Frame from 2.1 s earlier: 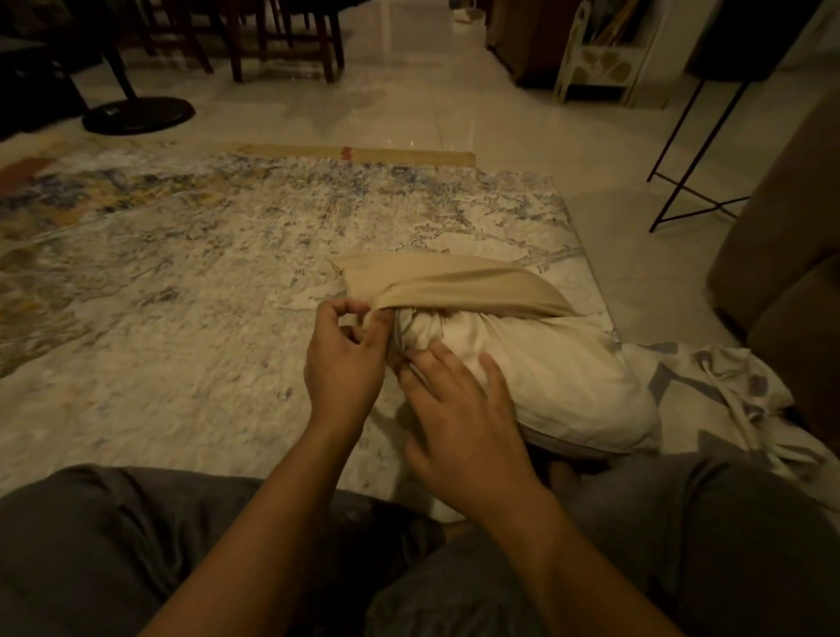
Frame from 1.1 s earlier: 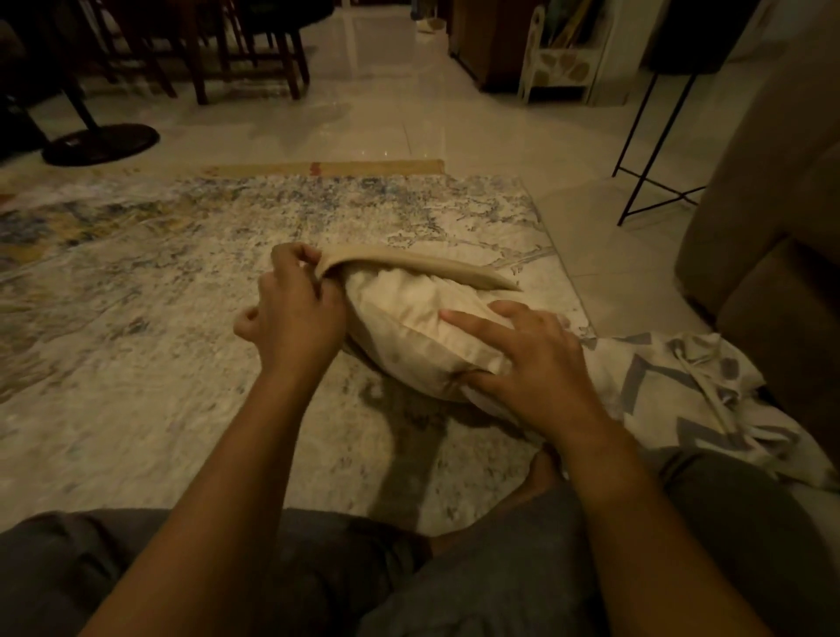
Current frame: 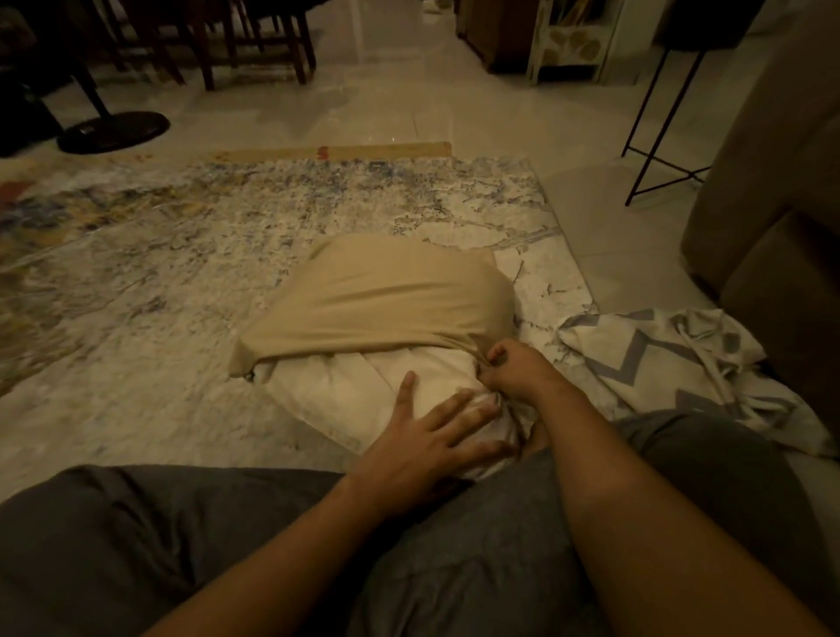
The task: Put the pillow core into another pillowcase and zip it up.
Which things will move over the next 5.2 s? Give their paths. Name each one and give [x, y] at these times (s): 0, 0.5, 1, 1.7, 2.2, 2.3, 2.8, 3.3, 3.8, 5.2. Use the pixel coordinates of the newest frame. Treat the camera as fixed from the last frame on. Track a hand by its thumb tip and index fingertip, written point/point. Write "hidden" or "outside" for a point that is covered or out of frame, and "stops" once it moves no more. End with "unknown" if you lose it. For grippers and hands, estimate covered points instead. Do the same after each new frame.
beige pillowcase: [387, 296] [385, 260] [445, 220] [427, 222] [386, 241] [389, 241] [393, 240] [412, 250] [451, 254] [362, 232]
white pillow core: [374, 391] [385, 340] [419, 291] [429, 295] [409, 293] [421, 294] [392, 307] [433, 324] [458, 343] [430, 165]
left hand: [466, 476]/[500, 430] [444, 334]/[452, 293] [399, 251]/[405, 224] [501, 320]/[502, 266] [501, 283]/[498, 253] [495, 278]/[499, 241] [500, 289]/[500, 275] [431, 340]/[437, 314] [409, 318]/[414, 300] [287, 73]/[312, 55]
right hand: [479, 375]/[485, 363] [479, 291]/[475, 311] [486, 266]/[490, 285] [511, 276]/[508, 270] [523, 272]/[527, 255] [526, 273]/[539, 253] [523, 258]/[517, 260] [528, 259]/[518, 283] [508, 330]/[524, 285] [480, 255]/[516, 246]

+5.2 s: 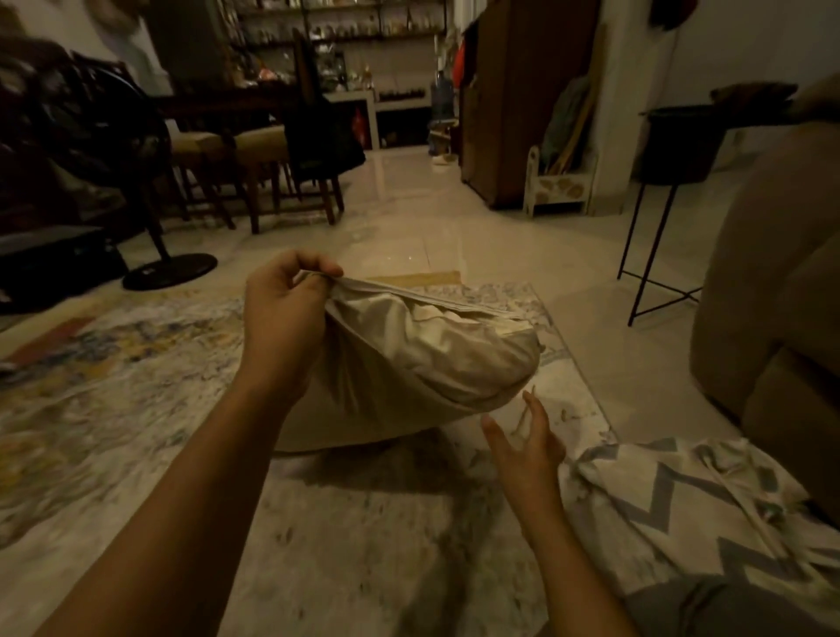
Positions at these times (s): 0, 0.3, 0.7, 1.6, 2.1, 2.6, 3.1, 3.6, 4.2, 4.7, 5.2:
beige pillowcase: [374, 401] [363, 449] [347, 494] [370, 541] [379, 524] [309, 537] [285, 561] [145, 626] [201, 610] [193, 593] [257, 555]
white pillow core: [433, 341] [421, 336] [394, 352] [345, 403] [388, 406] [394, 394] [261, 435] [251, 580] [291, 538] [281, 496] [265, 489]
left hand: [318, 278]/[338, 273] [291, 267]/[291, 265] [363, 353]/[335, 288] [451, 412]/[462, 379] [363, 382]/[382, 336] [151, 340]/[149, 323] [149, 372]/[149, 331] [73, 452]/[87, 403] [134, 403]/[152, 379] [102, 366]/[104, 368] [77, 356]/[114, 349]
right hand: [485, 405]/[521, 390] [533, 380]/[544, 365] [484, 386]/[485, 369] [539, 354]/[523, 361] [562, 364]/[553, 368] [216, 401]/[212, 354] [222, 394]/[202, 377] [112, 403]/[93, 389] [173, 415]/[149, 394] [148, 356]/[130, 360] [140, 396]/[161, 380]

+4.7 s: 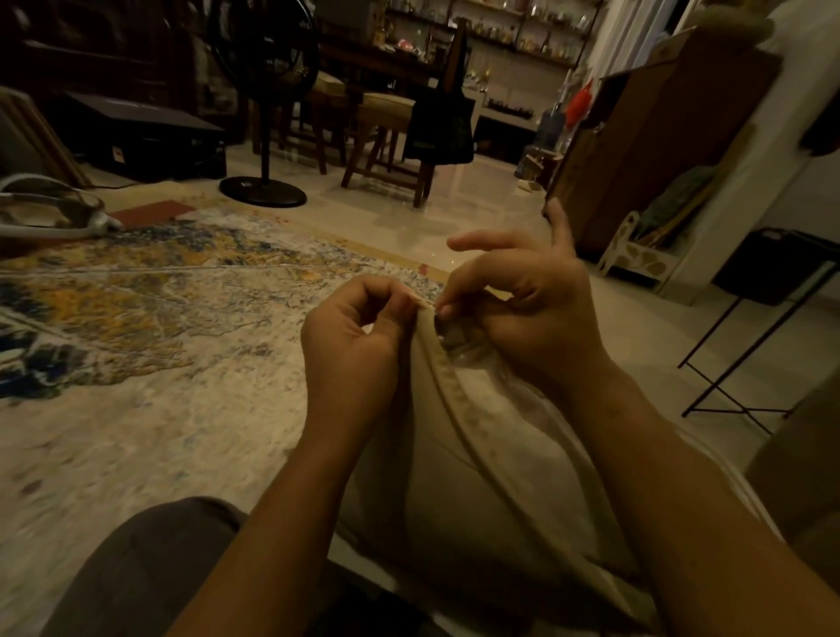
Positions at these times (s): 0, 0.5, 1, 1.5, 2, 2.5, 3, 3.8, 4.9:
beige pillowcase: [446, 506] [457, 494] [461, 509] [454, 514] [449, 495] [442, 500] [450, 505] [492, 484] [493, 500]
white pillow core: [545, 460] [529, 448] [612, 459] [606, 459] [523, 438] [520, 444] [526, 450] [588, 458] [581, 473]
left hand: [400, 290]/[415, 295] [362, 270]/[378, 275] [364, 273]/[380, 281] [377, 287]/[383, 282] [388, 292]/[395, 288] [383, 289]/[395, 289] [361, 289]/[373, 285] [470, 337]/[473, 326] [444, 351]/[453, 343]
right hand: [446, 298]/[446, 299] [443, 331]/[441, 321] [434, 369]/[407, 345] [420, 375]/[381, 347] [418, 308]/[419, 290] [419, 301]/[415, 290] [410, 304]/[409, 298] [511, 375]/[503, 361] [469, 364]/[460, 345]

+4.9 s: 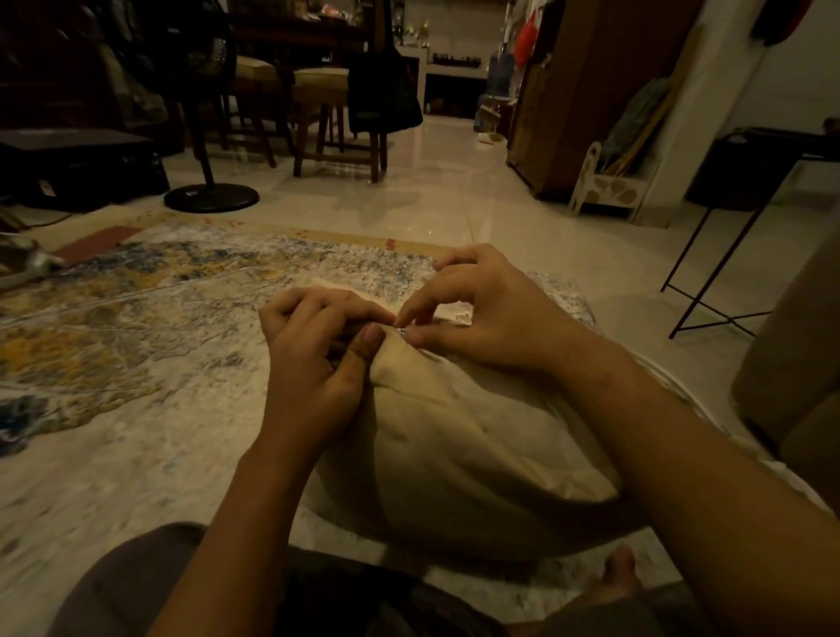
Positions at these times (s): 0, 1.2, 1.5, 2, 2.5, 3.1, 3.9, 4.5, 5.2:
beige pillowcase: [453, 466] [447, 470] [454, 446] [476, 451] [482, 436] [510, 444] [499, 432] [480, 429] [484, 453]
white pillow core: [538, 420] [525, 414] [547, 409] [576, 421] [621, 406] hidden hidden hidden hidden
left hand: [376, 323]/[384, 313] [367, 312]/[372, 312] [370, 305]/[374, 294] [472, 347]/[464, 346] [429, 315]/[445, 313] [520, 350]/[514, 351] [481, 327]/[491, 325] [503, 339]/[493, 324] [482, 359]/[492, 352]
right hand: [406, 332]/[394, 314] [406, 320]/[411, 321] [477, 335]/[482, 334] [506, 347]/[497, 349] [569, 348]/[560, 357] [604, 368]/[597, 349] [634, 415]/[610, 399] [643, 370]/[657, 355] [568, 375]/[547, 365]

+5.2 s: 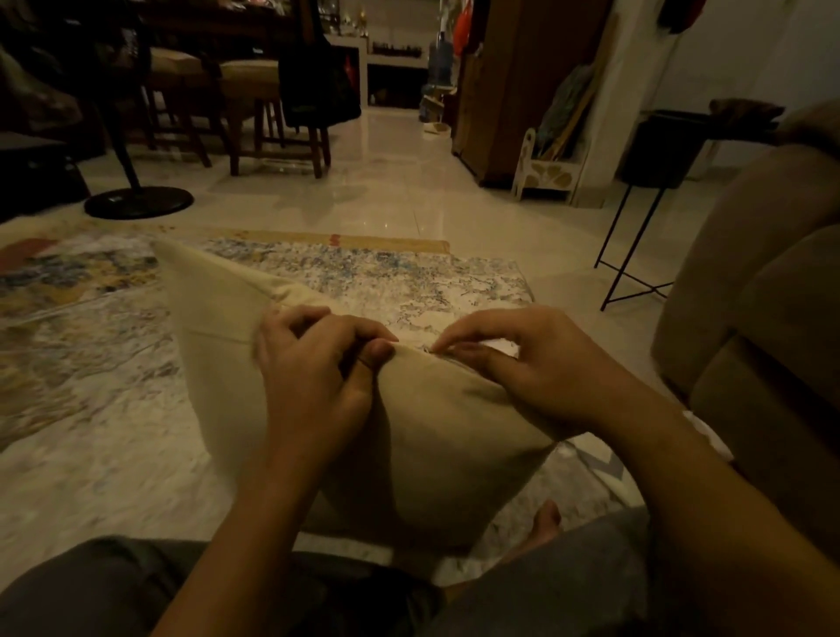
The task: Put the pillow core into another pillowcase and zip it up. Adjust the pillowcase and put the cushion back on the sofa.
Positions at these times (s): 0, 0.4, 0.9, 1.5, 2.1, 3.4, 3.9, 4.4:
beige pillowcase: [381, 427] [384, 435] [370, 425] [391, 410] [400, 392] [413, 414] [427, 417] [426, 394]
left hand: [379, 340]/[387, 333] [385, 347]/[393, 338] [355, 332]/[363, 330] [402, 340]/[400, 292] [283, 373]/[268, 366] [409, 394]/[397, 357] [477, 315]/[466, 319] [406, 249]/[414, 249]
right hand: [451, 347]/[431, 340] [438, 346]/[416, 333] [457, 342]/[444, 343] [540, 382]/[531, 328] [511, 338]/[519, 329] [478, 389]/[496, 417] [468, 398]/[481, 386] [473, 355]/[479, 377]

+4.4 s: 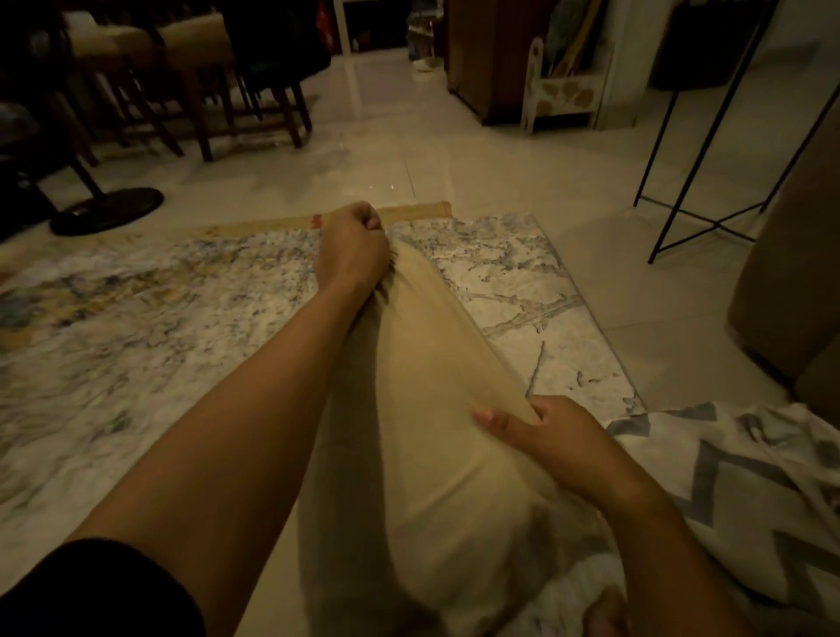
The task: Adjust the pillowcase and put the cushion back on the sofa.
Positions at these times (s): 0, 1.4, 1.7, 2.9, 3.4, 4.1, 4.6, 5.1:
beige pillowcase: [413, 460] [375, 568] [376, 556] [347, 602] [361, 571] [362, 543] [363, 547] [375, 527]
left hand: [367, 244]/[378, 242] [360, 340]/[354, 302] [318, 305]/[321, 309] [185, 359]/[146, 369] [131, 387]/[124, 352] [152, 336]/[125, 312] [149, 330]/[131, 305] [176, 361]/[182, 347]
right hand: [473, 407]/[490, 424] [511, 354]/[555, 381] [567, 376]/[542, 303] [290, 437]/[387, 378] [435, 399]/[488, 350] [412, 383]/[446, 327] [431, 355]/[518, 343] [218, 415]/[281, 314]

